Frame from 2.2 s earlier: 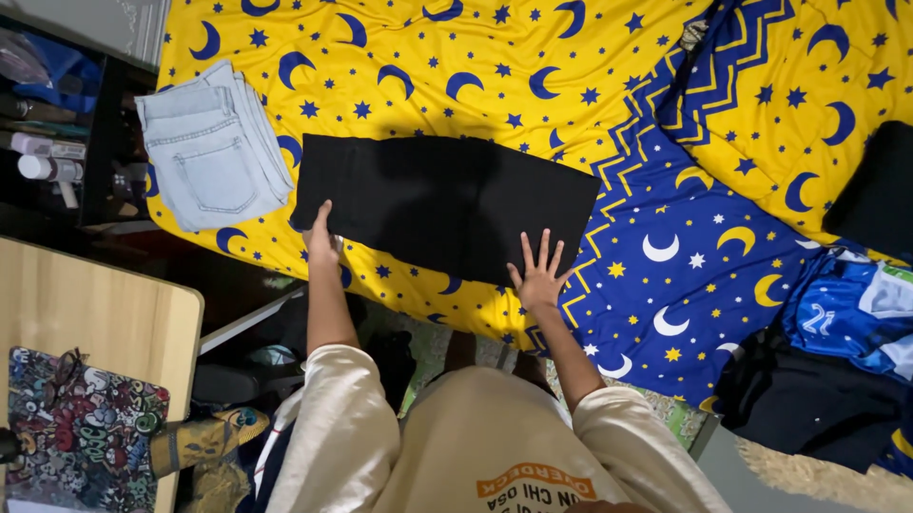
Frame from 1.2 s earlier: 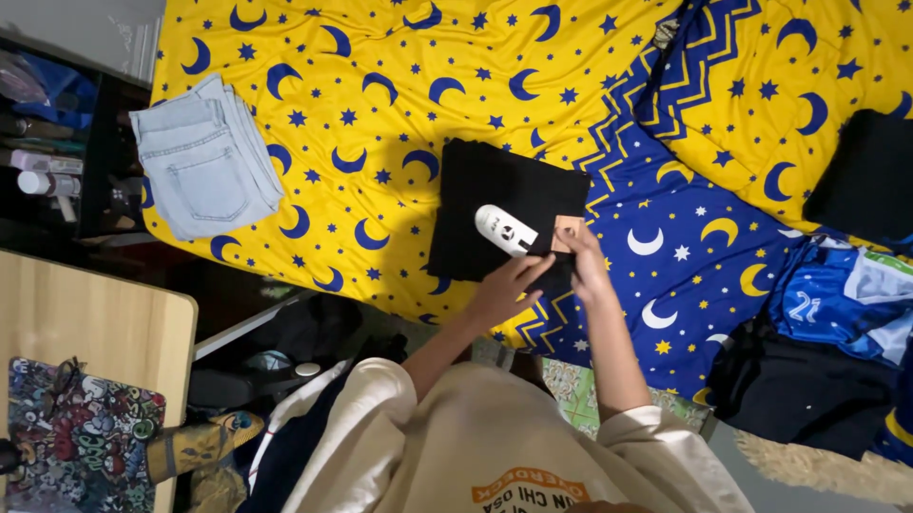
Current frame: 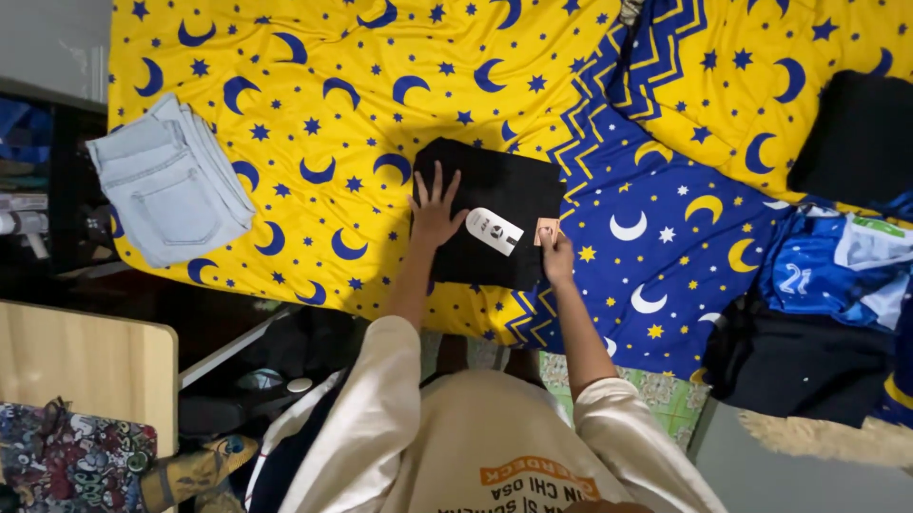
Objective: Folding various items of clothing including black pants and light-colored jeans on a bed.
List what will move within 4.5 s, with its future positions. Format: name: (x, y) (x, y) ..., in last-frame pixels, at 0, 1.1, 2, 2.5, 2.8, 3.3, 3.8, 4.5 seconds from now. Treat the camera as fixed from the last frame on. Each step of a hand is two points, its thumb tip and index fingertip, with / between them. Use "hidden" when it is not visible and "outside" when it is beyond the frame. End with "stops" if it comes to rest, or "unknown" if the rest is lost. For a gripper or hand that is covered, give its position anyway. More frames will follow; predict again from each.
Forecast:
black pants with white tag: (489, 214) (534, 262) (522, 258) (539, 258) (648, 184) outside outside (776, 20)
left hand: (468, 210)/(456, 169) (537, 344)/(542, 337) (492, 255)/(467, 235) (505, 255)/(498, 234) (597, 182)/(587, 155) outside outside (581, 138)/(576, 120)
right hand: (543, 229)/(548, 230) (575, 220)/(576, 198) (559, 271)/(566, 275) (570, 273)/(572, 262) (672, 221)/(682, 202) (847, 41)/(866, 21) (816, 21)/outside (646, 165)/(655, 137)

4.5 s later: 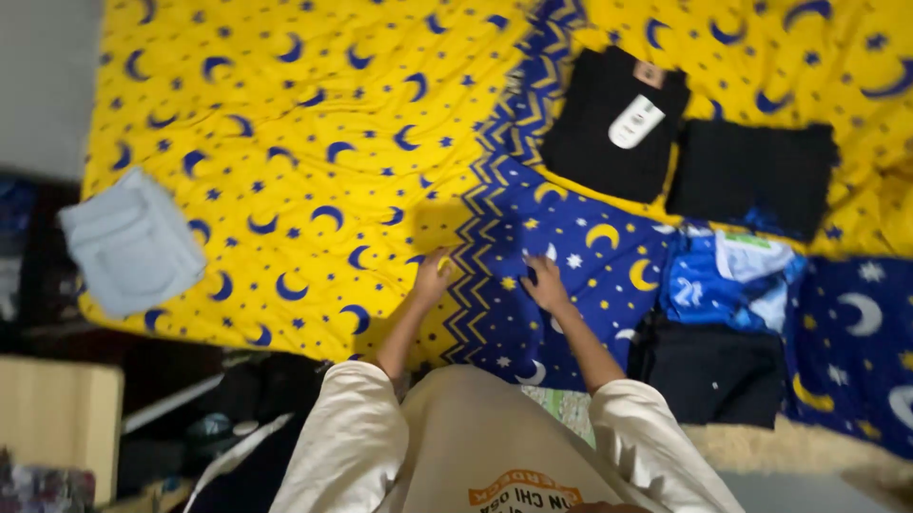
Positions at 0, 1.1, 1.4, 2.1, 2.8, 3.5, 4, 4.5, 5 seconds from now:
light blue denim shorts: (131, 244) (131, 244) (165, 249) (135, 227) (373, 210) (416, 196) (367, 202) (373, 195) (398, 200)
left hand: (452, 257)/(449, 242) (164, 284)/(140, 272) (156, 275)/(109, 275) (43, 290)/(15, 280) (261, 300)/(257, 274) (292, 267)/(307, 238) (163, 260)/(217, 226) (227, 260)/(280, 244) (157, 228)/(228, 210)
right hand: (520, 277)/(525, 252) (250, 266)/(220, 235) (246, 270)/(222, 236) (211, 254)/(203, 222) (321, 243)/(324, 247) (385, 291)/(393, 287) (412, 286)/(409, 280) (273, 322)/(296, 251) (371, 259)/(390, 229)

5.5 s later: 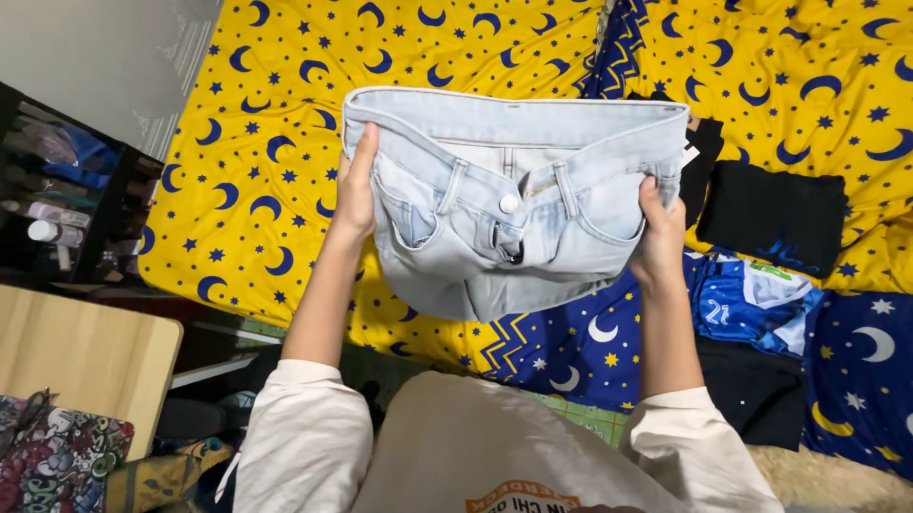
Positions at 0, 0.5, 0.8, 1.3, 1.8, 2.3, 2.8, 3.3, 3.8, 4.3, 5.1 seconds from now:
light blue denim shorts: (511, 202) (515, 203) (509, 215) (440, 289) (511, 315) (511, 248) (539, 219) (542, 225) (541, 232) (529, 227) (497, 215)
left hand: (366, 129)/(385, 110) (361, 137)/(375, 151) (347, 178)/(351, 172) (350, 250)/(338, 255) (533, 267)/(532, 271) (521, 200)/(537, 173) (485, 272)/(471, 159) (504, 264)/(504, 174) (482, 202)/(500, 175) (474, 204)/(498, 205) (446, 196)/(466, 171)
right hand: (647, 180)/(633, 170) (668, 183)/(648, 166) (661, 203)/(657, 175) (566, 294)/(565, 272) (553, 301)/(538, 300) (551, 250)/(540, 234) (580, 207)/(580, 195) (600, 189)/(595, 193) (610, 200)/(604, 200) (590, 204)/(616, 166) (507, 262)/(523, 249)

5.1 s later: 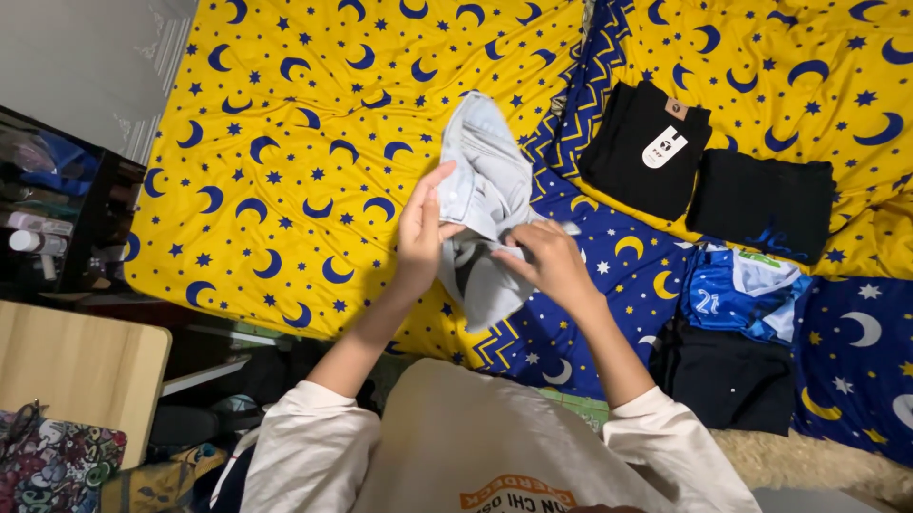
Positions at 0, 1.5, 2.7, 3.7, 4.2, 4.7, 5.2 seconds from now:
light blue denim shorts: (485, 211) (489, 270) (483, 274) (503, 265) (496, 264) (488, 272) (479, 274)
left hand: (432, 193)/(452, 167) (504, 263)/(497, 248) (511, 276)/(504, 251) (508, 299)/(504, 270) (524, 263)/(524, 196) (509, 290)/(501, 273) (493, 278)/(493, 262)
right hand: (497, 258)/(512, 245) (519, 258)/(526, 259) (530, 238)/(540, 237) (536, 236)/(548, 233) (535, 259)/(536, 250) (524, 275)/(523, 267) (512, 283)/(512, 276)

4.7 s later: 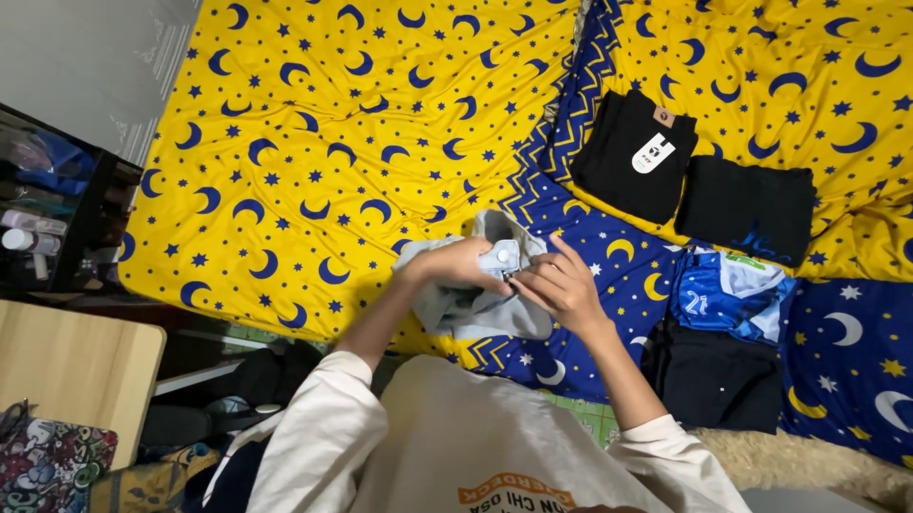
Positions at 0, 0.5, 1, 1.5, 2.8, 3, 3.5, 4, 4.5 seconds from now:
light blue denim shorts: (482, 279) (474, 281) (472, 280) (470, 285) (464, 288) stops
left hand: (503, 297)/(495, 280) (487, 284)/(487, 269) (483, 288)/(478, 271) (483, 291)/(482, 274) (484, 265)/(474, 266) (487, 276)/(482, 269) (489, 290)/(486, 269) (484, 273)/(486, 262) (480, 261)/(491, 259)
right hand: (518, 283)/(517, 274) (506, 290)/(506, 283) (536, 272)/(521, 251) (530, 273)/(515, 266) (501, 278)/(499, 263) (501, 285)/(501, 264) (499, 286)/(503, 269) (499, 279)/(504, 262) (494, 275)/(496, 262)

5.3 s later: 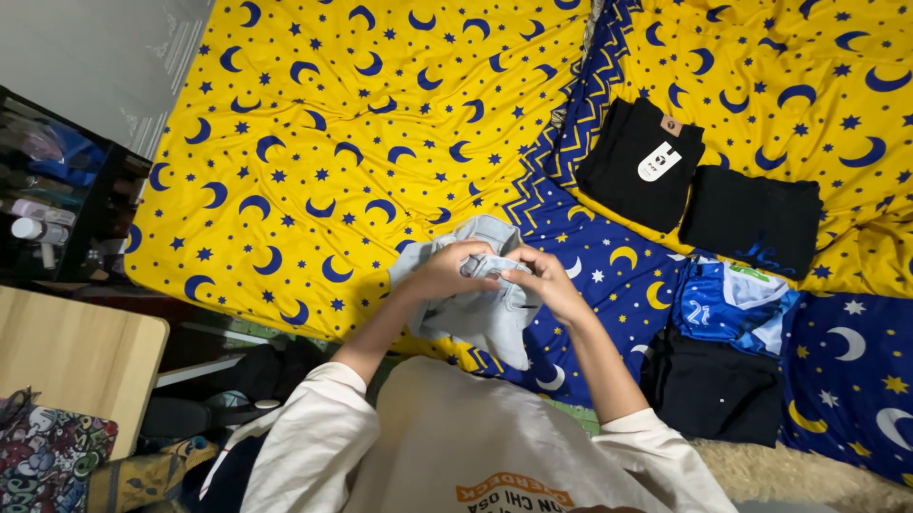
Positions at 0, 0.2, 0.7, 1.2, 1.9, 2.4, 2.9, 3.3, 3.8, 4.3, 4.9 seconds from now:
light blue denim shorts: (468, 289) (468, 287) (477, 281) (492, 254) (512, 243) (499, 211) (498, 210) (489, 217) (506, 288) (480, 249) (477, 229)
left hand: (499, 289)/(491, 272) (495, 292)/(494, 266) (481, 279)/(475, 256) (454, 252)/(429, 229) (409, 227)/(402, 211) (367, 173)/(336, 150) (357, 142)/(340, 133) (311, 151)/(303, 126) (456, 215)/(457, 209) (497, 174)/(508, 157) (468, 185)/(464, 124)
right hand: (503, 277)/(503, 276) (503, 277)/(503, 273) (509, 279)/(517, 268) (563, 255)/(577, 250) (659, 196)/(666, 187) (690, 151)/(688, 161) (670, 130)/(675, 148) (659, 200)/(682, 176) (634, 245)/(620, 256) (514, 207)/(514, 201) (500, 186)/(514, 132)

